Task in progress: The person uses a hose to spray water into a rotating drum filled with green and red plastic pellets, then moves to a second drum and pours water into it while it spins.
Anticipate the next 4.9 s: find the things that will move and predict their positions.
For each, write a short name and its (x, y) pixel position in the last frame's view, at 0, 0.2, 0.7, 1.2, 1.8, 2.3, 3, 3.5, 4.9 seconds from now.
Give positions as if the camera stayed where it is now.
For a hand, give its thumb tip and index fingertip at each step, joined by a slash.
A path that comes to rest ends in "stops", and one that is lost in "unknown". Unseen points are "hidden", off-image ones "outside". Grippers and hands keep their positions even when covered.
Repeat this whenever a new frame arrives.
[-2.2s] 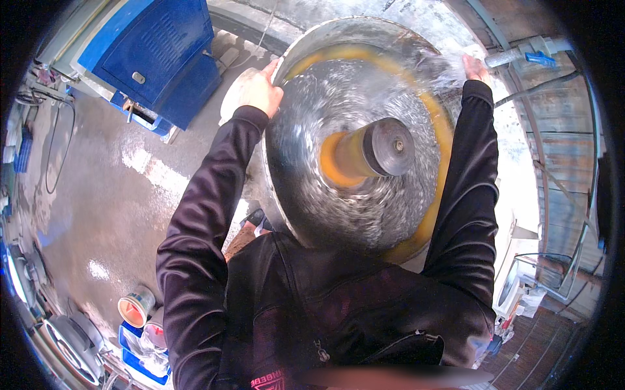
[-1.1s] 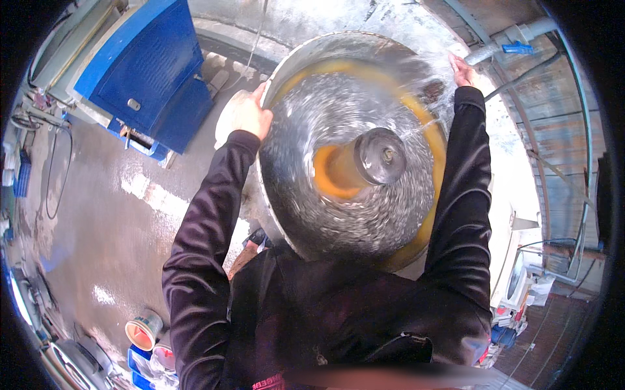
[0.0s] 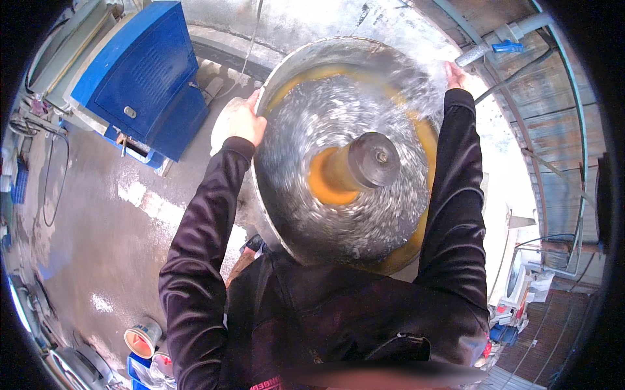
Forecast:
left hand: (257, 118)/(259, 90) (256, 120)/(258, 92) (254, 117)/(258, 88) (256, 109)/(256, 84) (251, 105)/(253, 82) (253, 107)/(249, 87) (214, 117)/(232, 109) (217, 252)/(218, 250) (250, 204)/(250, 203)
right hand: (452, 65)/(450, 61) (455, 66)/(450, 62) (434, 69)/(449, 51) (444, 162)/(449, 179) (416, 248)/(416, 246) (410, 250)/(412, 248) (408, 259)/(408, 253) (405, 258)/(405, 255) (405, 279)/(405, 280)

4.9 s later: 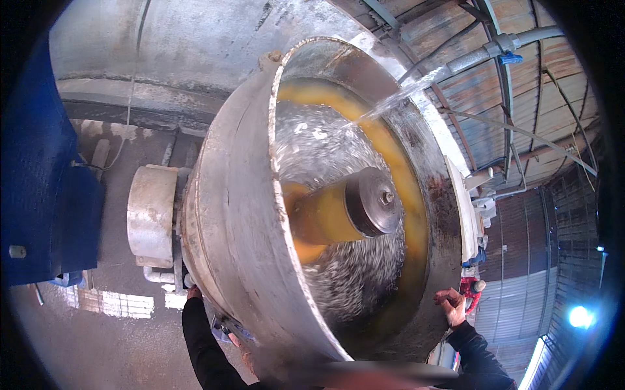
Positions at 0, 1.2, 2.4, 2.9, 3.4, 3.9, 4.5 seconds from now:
left hand: (201, 286)/(199, 283) (158, 311)/(165, 311) (220, 264)/(185, 194) (205, 258)/(184, 205) (199, 252)/(181, 201) (193, 256)/(174, 202) (209, 263)/(191, 216)
right hand: (441, 298)/(439, 297) (432, 305)/(431, 299) (429, 294)/(431, 286) (446, 261)/(447, 253) (442, 264)/(443, 257) stops

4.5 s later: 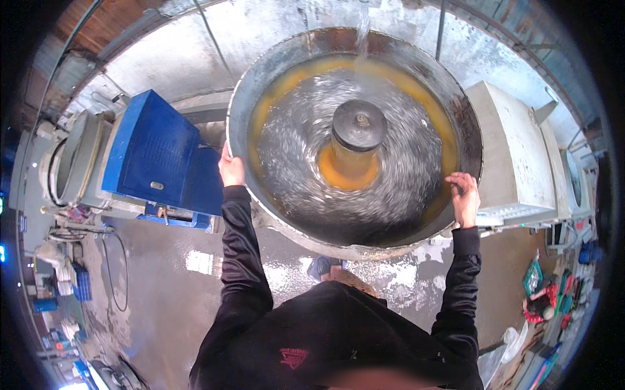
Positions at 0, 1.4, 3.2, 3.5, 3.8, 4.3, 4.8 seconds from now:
right hand: (456, 188)/(450, 180) (453, 186)/(451, 181) (452, 185)/(473, 159) (450, 185)/(452, 171) (450, 183)/(449, 176) stops

